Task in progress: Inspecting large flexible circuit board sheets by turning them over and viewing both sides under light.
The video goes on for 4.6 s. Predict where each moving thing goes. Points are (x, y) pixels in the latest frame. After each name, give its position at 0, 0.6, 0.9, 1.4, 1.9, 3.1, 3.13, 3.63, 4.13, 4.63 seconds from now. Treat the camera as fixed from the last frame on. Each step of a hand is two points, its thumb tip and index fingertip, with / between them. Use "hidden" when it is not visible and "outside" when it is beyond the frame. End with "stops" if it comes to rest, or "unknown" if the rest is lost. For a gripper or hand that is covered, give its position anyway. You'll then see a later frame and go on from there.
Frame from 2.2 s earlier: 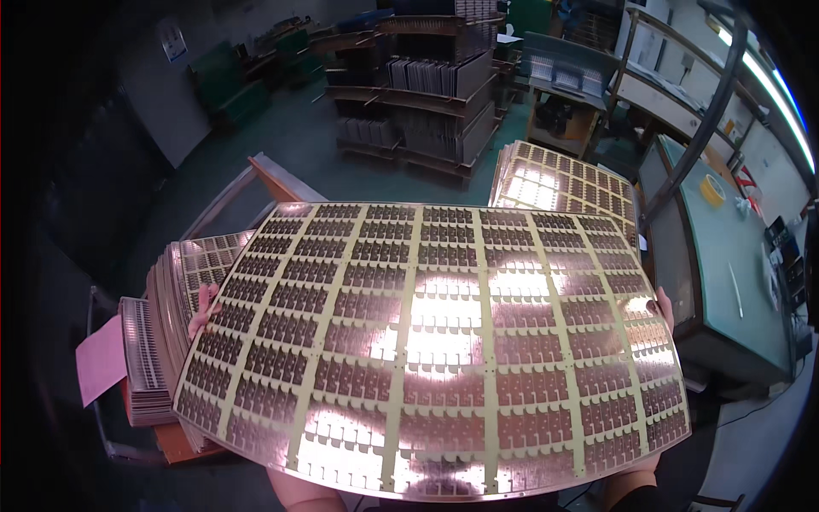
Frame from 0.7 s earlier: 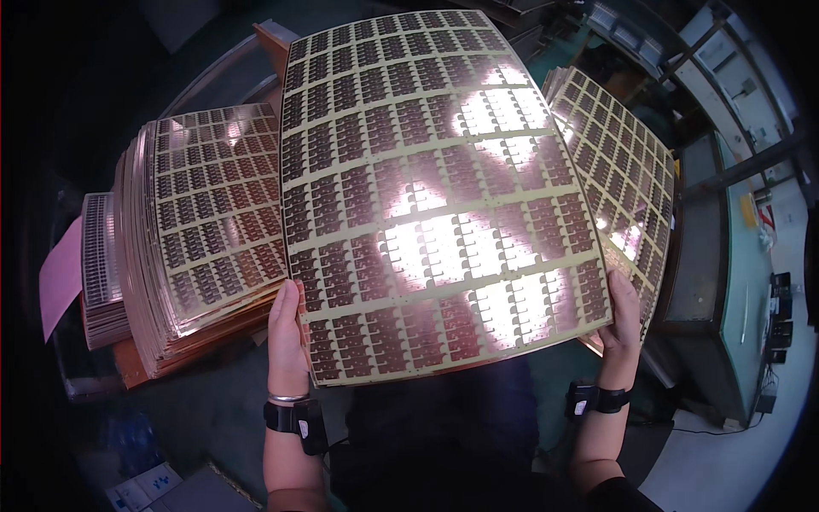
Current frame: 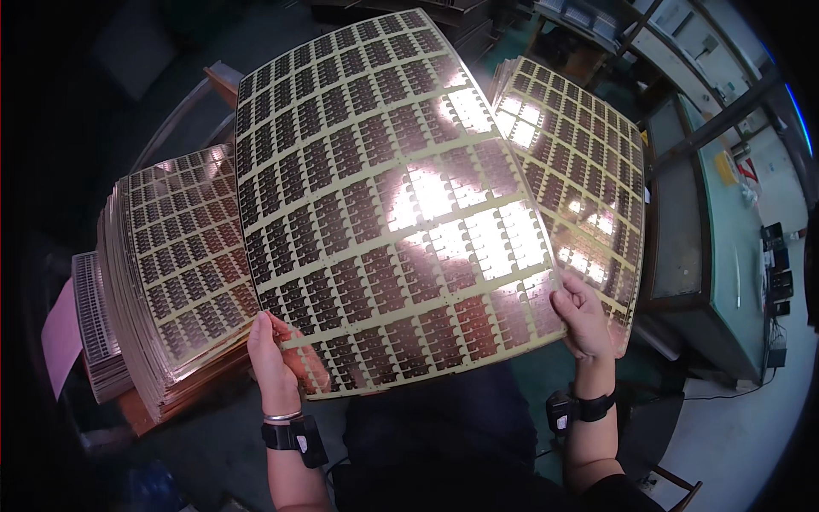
copper-patterned circuit board sheet: (384, 198) (431, 172) (489, 185) (550, 95) (500, 139) (492, 186) (487, 184) (461, 191) (449, 170) (279, 145)
left hand: (263, 312)/(278, 318) (223, 254)/(246, 259) (239, 215)/(249, 196) (474, 350)/(491, 315) (323, 281)/(333, 262) (254, 286)/(273, 263) (252, 285)/(271, 263) (247, 291)/(262, 273) (239, 261)/(252, 243) (310, 324)/(316, 309)
right hand: (557, 293)/(547, 269) (624, 253)/(602, 245) (617, 263)/(602, 243) (562, 261)/(551, 224) (649, 290)/(636, 265) (625, 335)/(613, 303) (617, 342)/(606, 314) (610, 368)/(597, 347) (616, 290)/(603, 252) (382, 240)/(393, 252)

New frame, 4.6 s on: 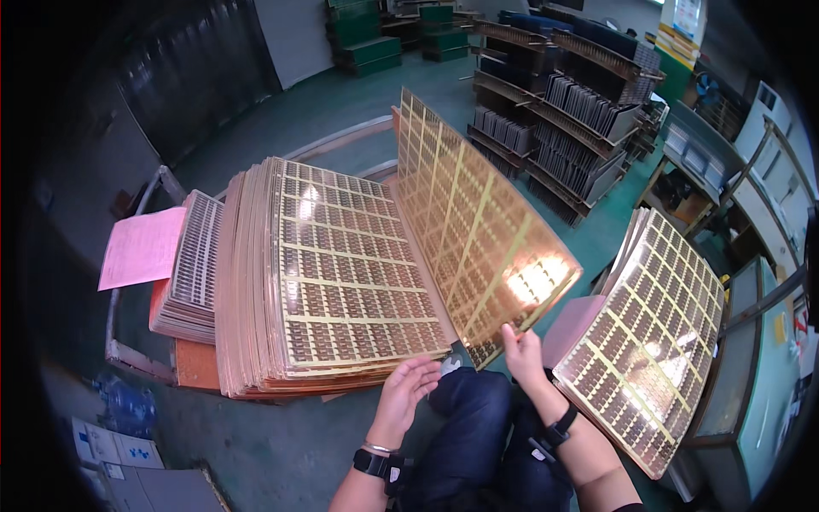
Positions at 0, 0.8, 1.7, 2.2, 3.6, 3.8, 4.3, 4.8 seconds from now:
copper-patterned circuit board sheet: (463, 224) (368, 273) stops
copper-patterned circuit board sheet: (650, 335) (650, 335) (648, 324) (543, 286) (520, 307) (504, 302) (533, 296) (569, 341)
left hand: (419, 368)/(428, 359) (506, 351)/(516, 352) (567, 358)/(570, 352) (395, 371)/(407, 356) (351, 388)/(362, 378) (417, 421)/(421, 398) (394, 401)/(395, 369) (393, 361)/(391, 346)
right hand: (503, 328)/(506, 340) (556, 407)/(546, 389) (681, 445)/(678, 434) (652, 385)/(643, 375) (596, 397)/(588, 381) (577, 400)/(565, 385) (654, 383)/(647, 370) (697, 431)/(699, 418)

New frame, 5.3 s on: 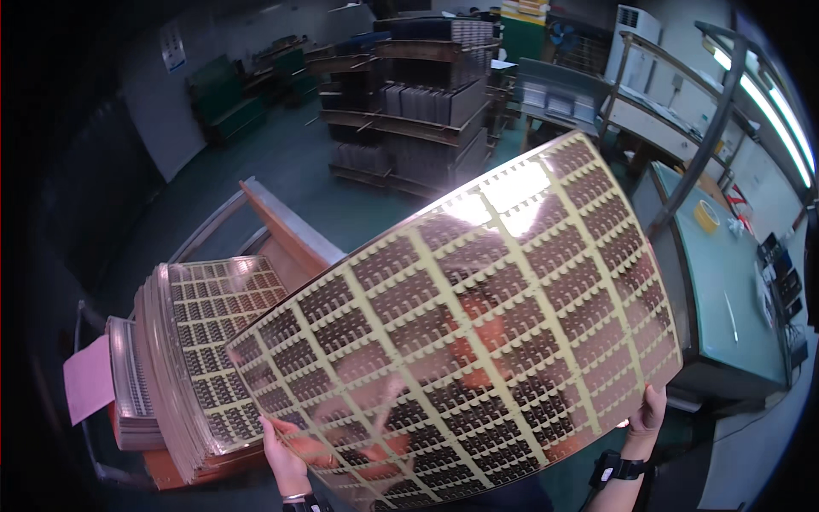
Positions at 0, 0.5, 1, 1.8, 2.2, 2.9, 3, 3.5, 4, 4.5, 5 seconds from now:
copper-patterned circuit board sheet: (480, 339) (490, 320) (503, 334) (484, 324) (481, 402) (407, 383) (398, 378) (385, 326) (373, 334) (378, 338) (393, 337)
left hand: (257, 418)/(274, 416) (269, 410)/(286, 405) (275, 371)/(288, 367) (217, 393)/(226, 386) (201, 353)/(202, 329) (212, 401)/(228, 373) (215, 402)/(239, 382) (341, 424)/(341, 398) (316, 420)/(323, 398) (310, 434)/(316, 424) (302, 432)/(307, 432)
right hand: (649, 389)/(651, 359) (649, 401)/(648, 358) (646, 409)/(644, 365) (672, 340)/(658, 325) (654, 292)/(640, 295) (627, 331)/(605, 322) (619, 346)/(596, 339) (549, 353)/(538, 336) (580, 334)/(573, 313) (573, 358)/(570, 329) (564, 382)/(561, 352)

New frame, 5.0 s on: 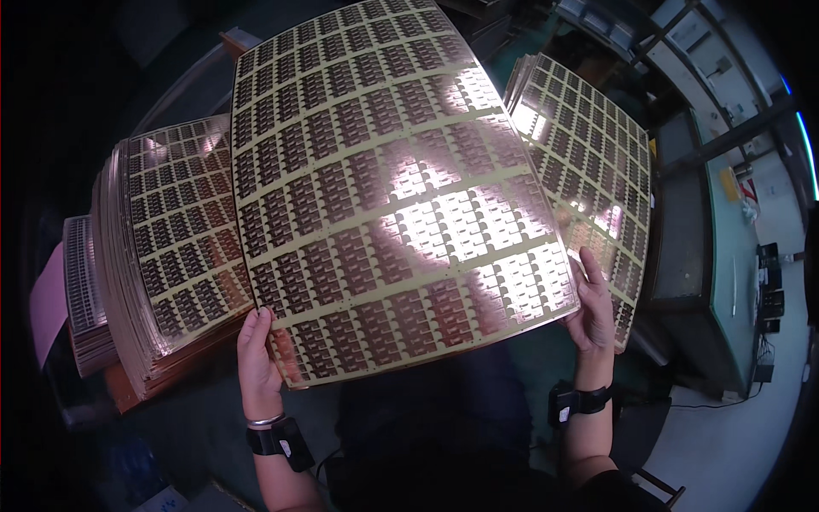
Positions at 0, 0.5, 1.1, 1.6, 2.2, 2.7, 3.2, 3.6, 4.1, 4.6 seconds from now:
copper-patterned circuit board sheet: (390, 186) (395, 179) (416, 155) (509, 148) (508, 175) (555, 192) (570, 191) (551, 186) (562, 174) (551, 178)
left hand: (263, 310)/(269, 310) (255, 305)/(265, 306) (202, 275)/(228, 277) (214, 236)/(200, 212) (258, 249)/(270, 257) (234, 266)/(241, 263) (239, 268)/(247, 269) (227, 245)/(245, 251) (258, 237)/(256, 240) (244, 235)/(258, 235)
right hand: (581, 283)/(579, 248) (576, 286)/(563, 244) (601, 256)/(576, 248) (642, 257)/(629, 232) (672, 306)/(668, 281) (693, 306)/(691, 275) (697, 304)/(693, 270) (694, 297)/(685, 279) (692, 320)/(688, 299) (687, 303)/(682, 293)

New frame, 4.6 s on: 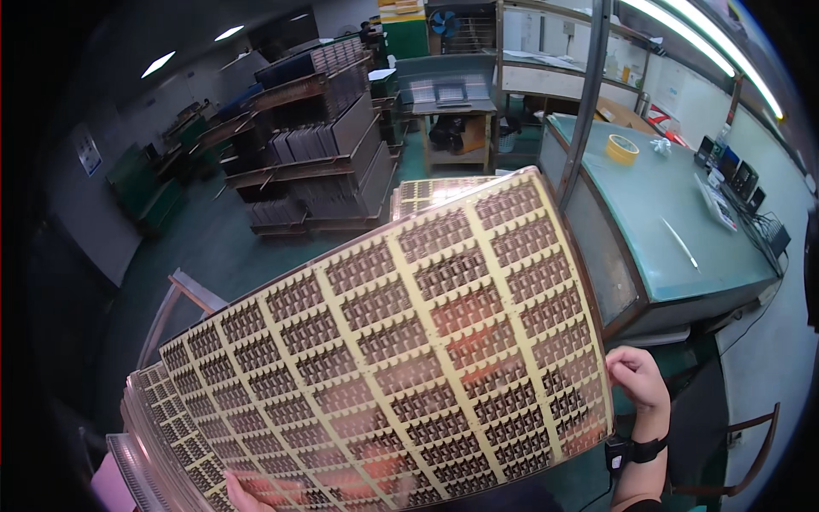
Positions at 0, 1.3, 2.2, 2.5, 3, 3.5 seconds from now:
copper-patterned circuit board sheet: (384, 365) (371, 419) (321, 364) (334, 374) (328, 385) (339, 380)
left hand: (223, 470)/(233, 464) (193, 465)/(195, 451) (301, 463)/(297, 441) (305, 463)/(301, 444) (293, 479)/(293, 462) (303, 485)/(305, 483)
right hand: (609, 371)/(601, 361) (585, 237)/(563, 239) (490, 378)/(470, 360) (528, 338)/(513, 338) (525, 360)/(509, 350) (517, 404)/(508, 378)

